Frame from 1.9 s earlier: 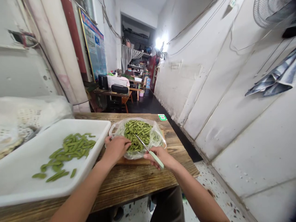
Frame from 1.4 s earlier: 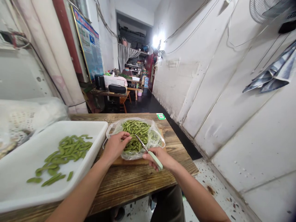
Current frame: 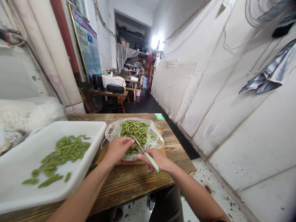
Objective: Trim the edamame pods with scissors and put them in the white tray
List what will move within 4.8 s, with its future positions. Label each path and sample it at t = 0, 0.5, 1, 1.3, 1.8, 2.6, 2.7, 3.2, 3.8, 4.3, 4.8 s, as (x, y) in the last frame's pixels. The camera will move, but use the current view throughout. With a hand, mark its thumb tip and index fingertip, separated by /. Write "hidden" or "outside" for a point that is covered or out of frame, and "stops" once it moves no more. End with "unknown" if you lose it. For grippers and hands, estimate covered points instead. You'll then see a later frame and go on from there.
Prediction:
green edamame pod: (132, 142) (129, 138) (133, 141) (133, 141) (82, 135) hidden hidden hidden hidden hidden hidden
green edamame pod: hidden hidden hidden hidden hidden hidden hidden (125, 136) (133, 139) (133, 141) (129, 138)
left hand: (136, 140)/(135, 143) (130, 135)/(126, 134) (135, 137)/(130, 137) (134, 137)/(130, 138) (97, 134)/(96, 129) (129, 142)/(132, 140) (129, 141)/(132, 140) (124, 140)/(130, 136) (135, 139)/(136, 139) (136, 140)/(136, 145) (132, 137)/(131, 138)
right hand: (136, 158)/(144, 162) (140, 154)/(145, 161) (139, 155)/(141, 159) (138, 154)/(144, 161) (142, 152)/(146, 157) (142, 157)/(143, 160) (143, 157)/(143, 160) (144, 158)/(146, 160) (142, 158)/(144, 160) (139, 161)/(142, 160) (139, 157)/(141, 158)

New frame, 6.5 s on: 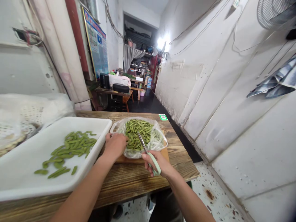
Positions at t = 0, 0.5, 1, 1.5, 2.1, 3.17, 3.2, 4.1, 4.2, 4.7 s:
green edamame pod: hidden (134, 134) (137, 140) (134, 136) (137, 142) hidden hidden hidden hidden hidden
green edamame pod: hidden hidden hidden hidden hidden (131, 134) (131, 134) (136, 141) (134, 137) (136, 138)
left hand: (126, 141)/(128, 145) (136, 136)/(136, 138) (139, 140)/(137, 147) (136, 137)/(136, 136) (139, 140)/(138, 140) (133, 135)/(134, 134) (134, 135)/(135, 133) (139, 141)/(139, 141) (138, 138)/(138, 137) (138, 136)/(135, 136)
right hand: (142, 155)/(145, 162) (140, 157)/(141, 159) (141, 161)/(144, 160) (144, 155)/(144, 158) (141, 159)/(144, 160) (145, 155)/(145, 158) (144, 155)/(145, 158) (143, 154)/(146, 158) (145, 152)/(147, 159) (142, 155)/(141, 159)

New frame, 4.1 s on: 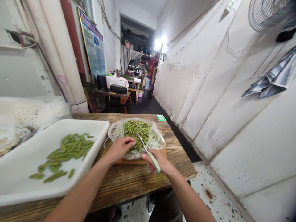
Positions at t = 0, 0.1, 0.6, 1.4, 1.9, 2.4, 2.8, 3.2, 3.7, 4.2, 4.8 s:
scissors with pale green handles: (148, 152) (150, 151) (147, 154) (149, 152) (149, 155) (147, 156) (149, 156) (147, 155) (144, 157) (144, 157) (146, 156)
left hand: (137, 142)/(137, 142) (136, 139)/(136, 138) (135, 137)/(133, 137) (121, 139)/(122, 140) (131, 141)/(130, 141) (135, 143)/(136, 144) (136, 141)/(133, 141) (137, 138)/(131, 142) (136, 139)/(131, 144) (130, 138)/(127, 143) (127, 141)/(124, 143)
right hand: (141, 155)/(144, 159) (143, 152)/(145, 159) (140, 156)/(140, 160) (142, 154)/(143, 159) (142, 156)/(142, 159) (140, 163)/(142, 163) (142, 160)/(144, 160) (140, 158)/(140, 162) (136, 160)/(142, 166) (136, 159)/(141, 165) (140, 158)/(143, 164)

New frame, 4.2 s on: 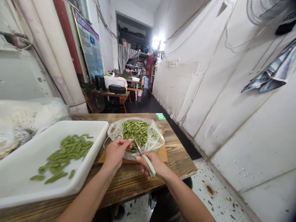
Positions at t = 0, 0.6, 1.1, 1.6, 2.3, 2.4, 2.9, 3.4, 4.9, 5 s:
left hand: (129, 137)/(126, 142) (126, 141)/(124, 143) (134, 138)/(134, 137) (135, 142)/(135, 144) (135, 142)/(134, 143) (134, 140)/(133, 138) (133, 137)/(130, 137) (136, 141)/(132, 142) stops
right hand: (135, 158)/(140, 164) (139, 156)/(142, 162) (137, 160)/(139, 161) (140, 165)/(143, 161) (140, 165)/(148, 165) (141, 161)/(145, 163) (137, 157)/(141, 163) (136, 158)/(141, 163) stops

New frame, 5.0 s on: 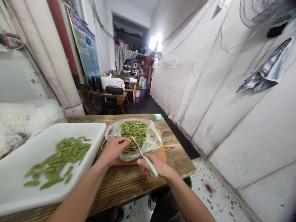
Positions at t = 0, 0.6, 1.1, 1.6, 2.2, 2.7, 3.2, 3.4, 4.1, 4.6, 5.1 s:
left hand: (133, 140)/(132, 143) (134, 141)/(132, 145) (132, 140)/(129, 142) (130, 140)/(128, 138) (131, 138)/(128, 138) (134, 141)/(133, 140) (133, 140)/(131, 138) (134, 141)/(132, 140) (96, 139)/(96, 137) (129, 141)/(130, 143) (128, 137)/(128, 137)
right hand: (136, 162)/(138, 164) (135, 159)/(139, 164) (137, 160)/(139, 162) (136, 164)/(138, 165) (134, 164)/(136, 163) (134, 160)/(137, 163) (136, 161)/(138, 162) (135, 162)/(137, 162) (139, 156)/(140, 158) (139, 160)/(140, 161) (138, 158)/(141, 162)

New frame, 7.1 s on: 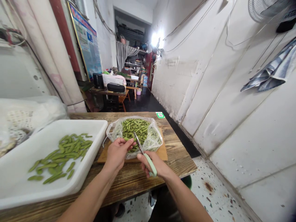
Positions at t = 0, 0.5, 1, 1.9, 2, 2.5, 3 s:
left hand: (136, 138)/(129, 142) (97, 137)/(99, 130) (128, 139)/(125, 144) (136, 142)/(135, 142) (136, 141)/(134, 141) (131, 137)/(128, 137) (134, 139)/(132, 140)
right hand: (135, 157)/(141, 164) (142, 152)/(144, 158) (140, 158)/(143, 161) (137, 161)/(142, 163) (138, 160)/(142, 162) (139, 155)/(143, 162) (137, 156)/(142, 163)

